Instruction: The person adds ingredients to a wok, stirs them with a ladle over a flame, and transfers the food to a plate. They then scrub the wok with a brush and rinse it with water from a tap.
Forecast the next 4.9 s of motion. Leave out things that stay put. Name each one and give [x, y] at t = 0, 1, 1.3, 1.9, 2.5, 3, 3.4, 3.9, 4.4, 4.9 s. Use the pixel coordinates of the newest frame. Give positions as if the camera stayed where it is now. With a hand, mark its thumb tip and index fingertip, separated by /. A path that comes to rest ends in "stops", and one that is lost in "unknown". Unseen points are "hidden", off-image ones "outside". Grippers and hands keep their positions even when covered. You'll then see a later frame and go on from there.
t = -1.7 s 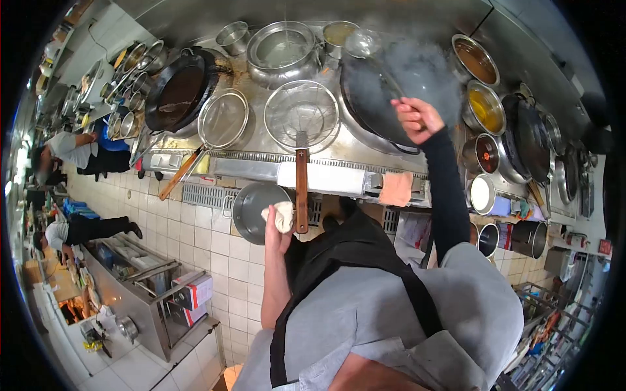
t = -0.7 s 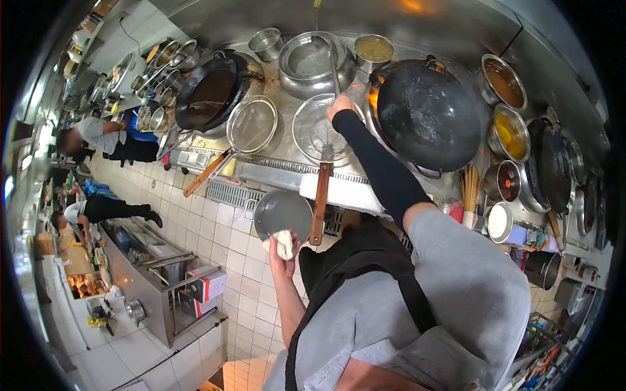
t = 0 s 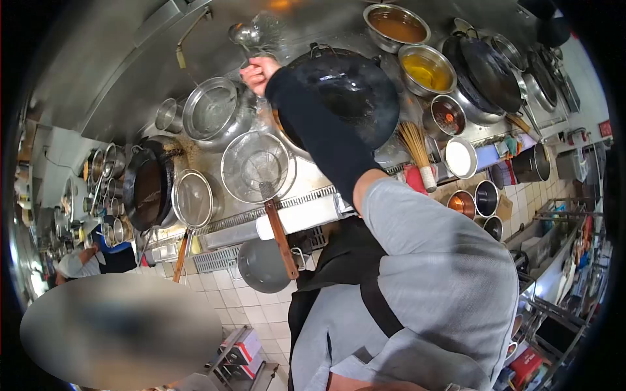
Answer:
long steel ladle: [246, 44] [213, 117] [237, 98] [348, 86] [361, 110] [326, 126] [317, 123] [328, 135] [295, 121] [265, 196]
folded white cloth: hidden hidden hidden [271, 297] [260, 265] [311, 171] [334, 157] [327, 142] [338, 172] [323, 230]
bamboo wok brush: [418, 154] [418, 154] [418, 154] [418, 154] [418, 154] [418, 150] [429, 151] [360, 108] [387, 106] [334, 137]
left hand: [306, 310]/[312, 312] [324, 323]/[330, 325] [317, 320]/[322, 322] [270, 289]/[272, 289] [247, 260]/[255, 252] [302, 157]/[320, 164] [353, 151]/[333, 159] [312, 130]/[337, 133] [356, 171]/[331, 167] [330, 227]/[314, 230]
right hand: [248, 59]/[243, 68] [211, 143]/[217, 145] [258, 135]/[263, 140] [379, 169]/[384, 154] [357, 179]/[363, 180] [419, 172]/[422, 169] [433, 181]/[431, 171] [391, 108]/[382, 103] [406, 112]/[401, 105] [356, 147]/[353, 140]

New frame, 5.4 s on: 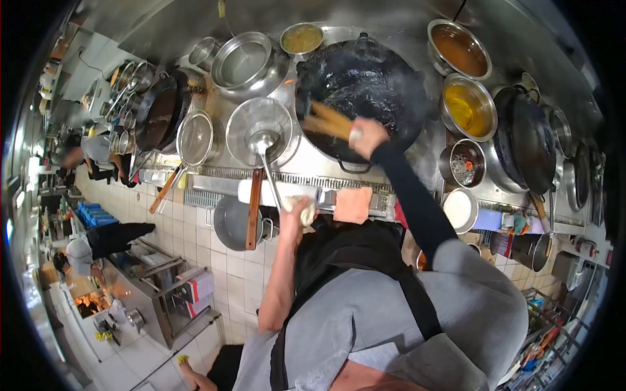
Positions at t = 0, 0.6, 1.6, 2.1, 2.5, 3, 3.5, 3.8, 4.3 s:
folded white cloth: [303, 209] [328, 154] [282, 223] [273, 216] [267, 211] [284, 207] [309, 221] [315, 219] [310, 220]
bamboo wok brush: [331, 123] [337, 93] [323, 118] [314, 124] [313, 114] [332, 101] [326, 124] [333, 92] [351, 97]
left hand: [307, 196]/[307, 197] [341, 154]/[339, 157] [288, 230]/[277, 230] [281, 225]/[278, 210] [273, 219]/[271, 204] [293, 215]/[287, 201] [319, 228]/[311, 214] [324, 227]/[318, 215] [319, 227]/[312, 213]
right hand: [352, 138]/[352, 129] [352, 110]/[354, 104] [340, 138]/[343, 131] [330, 148]/[335, 139] [327, 137]/[335, 128] [343, 124]/[346, 117] [341, 149]/[343, 139] [346, 110]/[350, 107] [362, 114]/[365, 111]

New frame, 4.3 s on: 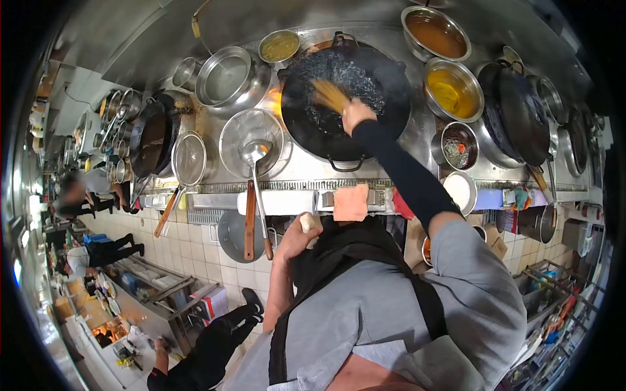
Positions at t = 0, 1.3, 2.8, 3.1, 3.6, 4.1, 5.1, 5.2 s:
folded white cloth: [309, 224] [280, 226] [330, 189] [359, 175] [295, 155] [303, 157] [311, 226] [306, 233]
bamboo wok brush: [333, 98] [370, 120] [328, 128] [370, 77] [363, 84] [318, 75] [314, 92] [314, 130]
left hand: [319, 230]/[311, 216] [290, 228]/[284, 217] [318, 170]/[334, 179] [349, 158]/[359, 165] [303, 149]/[301, 152] [317, 155]/[305, 158] [321, 227]/[318, 220] [317, 236]/[312, 227]
right hand: [347, 113]/[348, 110] [391, 143]/[384, 131] [344, 149]/[346, 142] [389, 102]/[382, 93] [374, 107]/[375, 97] [327, 99]/[334, 95] [325, 116]/[329, 109] [332, 153]/[333, 142]

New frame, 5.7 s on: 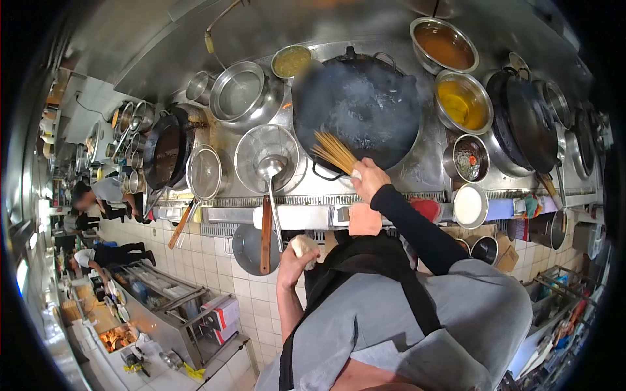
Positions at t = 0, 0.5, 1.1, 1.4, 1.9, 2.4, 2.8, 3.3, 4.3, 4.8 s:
folded white cloth: [303, 247] [305, 245] [307, 240] [299, 247] [303, 243] [299, 242] [288, 242] [281, 238] [297, 218] [327, 171]
bamboo wok brush: [336, 154] [333, 138] [338, 95] [351, 153] [339, 126] [352, 114] [374, 140] [382, 135] [333, 93] [355, 100]
left hand: [317, 251]/[308, 240] [320, 249]/[313, 241] [321, 244]/[315, 237] [311, 249]/[306, 242] [314, 245]/[311, 238] [310, 243]/[307, 237] [298, 241]/[297, 234] [291, 237]/[291, 231] [298, 207]/[305, 209] [339, 168]/[339, 169]
right hand: [352, 169]/[353, 160] [352, 154]/[350, 145] [350, 113]/[354, 108] [368, 171]/[365, 161] [352, 141]/[354, 134] [363, 130]/[365, 123] [386, 151]/[384, 143] [398, 159]/[396, 149] [344, 109]/[349, 108] [365, 118]/[366, 115]

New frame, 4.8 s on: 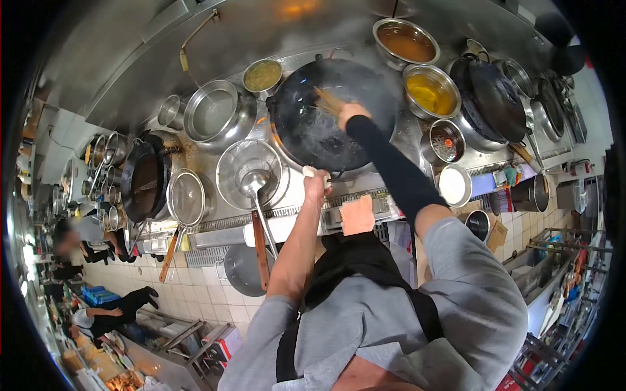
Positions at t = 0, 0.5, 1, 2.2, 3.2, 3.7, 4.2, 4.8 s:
folded white cloth: [314, 175] [333, 182] [297, 250] [302, 235] [298, 234] [301, 233] [358, 198] [369, 201]
bamboo wok brush: [332, 103] [354, 91] [356, 107] [332, 102] [335, 143] [315, 117] [317, 106] [312, 146]
left hand: [325, 170]/[325, 172] [340, 173]/[342, 176] [300, 240]/[304, 242] [307, 241]/[299, 230] [308, 237]/[294, 228] [310, 235]/[293, 228] [363, 205]/[356, 187] [367, 210]/[365, 193]
right hand: [343, 119]/[343, 116] [371, 114]/[367, 106] [370, 121]/[367, 115] [344, 113]/[346, 111] [352, 144]/[349, 141] [330, 129]/[331, 123] [333, 120]/[334, 117] [330, 160]/[331, 150]

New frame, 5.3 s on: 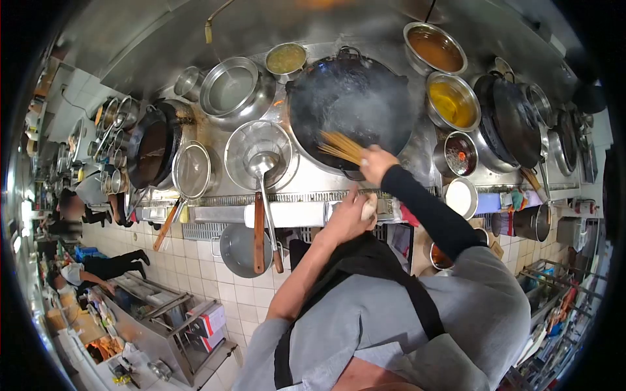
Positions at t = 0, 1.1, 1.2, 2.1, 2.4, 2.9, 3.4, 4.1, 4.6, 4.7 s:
folded white cloth: [368, 207] [280, 255] [286, 250] [334, 222] [355, 191] [348, 198] [321, 183] [341, 199] [337, 183] [341, 179]
bamboo wok brush: [344, 149] [391, 127] [375, 89] [342, 145] [431, 127] [427, 195] [434, 196] [411, 189] [426, 178] [424, 182]
large black two-handled wok: [350, 113] [350, 113] [350, 113] [350, 113] [351, 113] [351, 131] [349, 135] [365, 131] [349, 117] [350, 113]
left hand: [373, 216]/[368, 196] [291, 255]/[285, 251] [300, 251]/[293, 246] [332, 210]/[341, 209] [344, 174]/[359, 182] [355, 191]/[351, 189] [339, 190]/[331, 184] [356, 202]/[342, 191] [344, 177]/[339, 177] [350, 173]/[344, 173]
right hand: [363, 163]/[359, 154] [407, 140]/[396, 127] [391, 111]/[386, 104] [358, 163]/[356, 156] [445, 153]/[447, 141] [432, 216]/[436, 205] [440, 206]/[433, 205] [409, 185]/[402, 186] [407, 211]/[412, 193] [369, 225]/[364, 213]

